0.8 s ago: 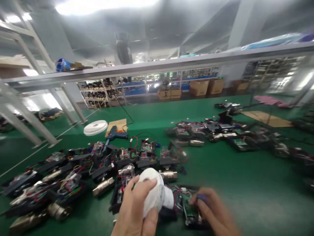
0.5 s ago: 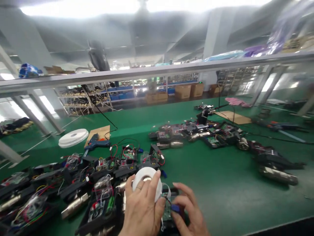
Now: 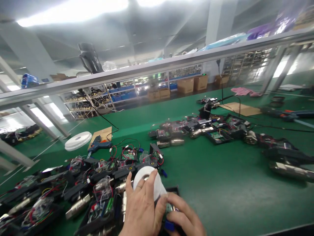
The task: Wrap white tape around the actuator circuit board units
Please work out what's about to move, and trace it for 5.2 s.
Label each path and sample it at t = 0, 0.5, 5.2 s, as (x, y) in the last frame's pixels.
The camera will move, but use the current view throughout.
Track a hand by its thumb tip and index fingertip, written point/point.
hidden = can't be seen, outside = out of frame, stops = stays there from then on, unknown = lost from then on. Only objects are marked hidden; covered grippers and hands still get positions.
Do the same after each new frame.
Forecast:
white tape roll: (147, 183) (147, 182) outside
black actuator unit with circuit board: (168, 210) (167, 209) (143, 204)
left hand: (160, 193)/(157, 172) (157, 189)/(156, 173) outside
right hand: (171, 225)/(167, 220) (172, 225)/(169, 220) (152, 229)/(144, 207)

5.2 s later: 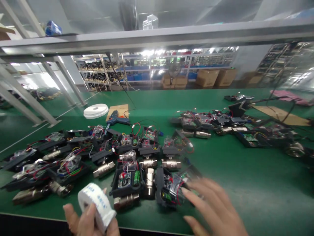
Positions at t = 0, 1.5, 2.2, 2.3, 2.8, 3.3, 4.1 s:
white tape roll: (97, 205) (80, 187) (86, 207) (85, 208) (91, 189) (94, 186) (110, 205)
black actuator unit with circuit board: (176, 186) (192, 188) stops
black actuator unit with circuit board: (128, 182) (110, 188) (113, 187) (116, 187) (124, 190) (124, 190) (126, 182)
left hand: (113, 204)/(95, 195) (80, 189)/(67, 177) (90, 215)/(88, 203) (88, 216)/(83, 201) (95, 204)/(90, 186) (98, 199)/(90, 183) (122, 217)/(125, 191)
right hand: (188, 212)/(182, 191) (93, 224)/(96, 217) (134, 179)/(128, 179) (138, 175)/(133, 176) (141, 211)/(143, 207) outside (146, 202)/(143, 196)

